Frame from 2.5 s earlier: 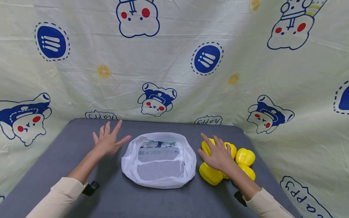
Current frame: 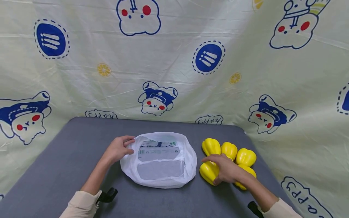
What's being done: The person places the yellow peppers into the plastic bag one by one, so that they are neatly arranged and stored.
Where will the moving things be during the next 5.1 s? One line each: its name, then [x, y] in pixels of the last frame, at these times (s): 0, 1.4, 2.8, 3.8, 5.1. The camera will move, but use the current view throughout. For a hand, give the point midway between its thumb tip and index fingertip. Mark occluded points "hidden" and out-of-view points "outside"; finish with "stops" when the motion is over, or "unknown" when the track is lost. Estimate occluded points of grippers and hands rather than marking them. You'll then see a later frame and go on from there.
yellow bell pepper: [210, 173] [209, 172] [197, 144] [162, 138] [147, 147]
right hand: [213, 171] [213, 171] [200, 143] [167, 138] [152, 145]

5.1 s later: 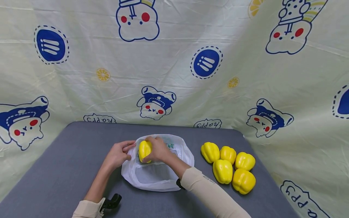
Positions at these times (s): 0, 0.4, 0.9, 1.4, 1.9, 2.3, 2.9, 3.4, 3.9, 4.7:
right hand: [151, 149] [149, 150] [147, 151] [147, 150] [147, 150] [150, 147] [165, 142] [178, 142] [193, 146] [212, 155]

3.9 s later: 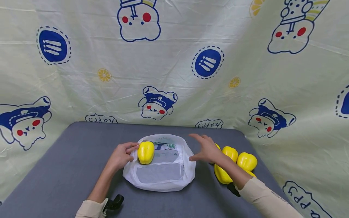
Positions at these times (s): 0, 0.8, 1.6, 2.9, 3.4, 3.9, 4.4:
yellow bell pepper: [223, 173] [223, 173] [224, 170] [224, 171] [225, 166] [215, 151] [199, 145]
right hand: [195, 146] [213, 155] [228, 167] [229, 170] [229, 165] [218, 151] [204, 144]

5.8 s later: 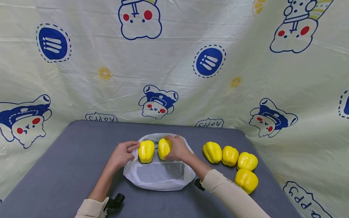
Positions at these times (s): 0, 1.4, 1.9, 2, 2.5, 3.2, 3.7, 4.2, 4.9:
right hand: [171, 148] [167, 150] [167, 150] [167, 150] [173, 146] [195, 142] [213, 144] [219, 149] [219, 151]

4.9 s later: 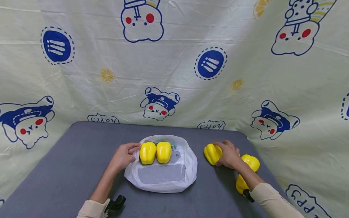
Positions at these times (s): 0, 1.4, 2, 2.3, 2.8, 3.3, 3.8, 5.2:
yellow bell pepper: [213, 154] [209, 153] [205, 146] [199, 143] [187, 142] [181, 146] [180, 150] [180, 152]
right hand: [220, 153] [212, 151] [208, 143] [203, 141] [191, 141] [185, 145] [185, 150] [185, 150]

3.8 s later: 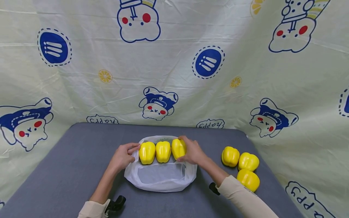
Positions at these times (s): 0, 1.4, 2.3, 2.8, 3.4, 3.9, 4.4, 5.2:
right hand: [184, 149] [184, 149] [185, 150] [185, 150] [191, 147] [206, 146] [222, 147] [233, 152]

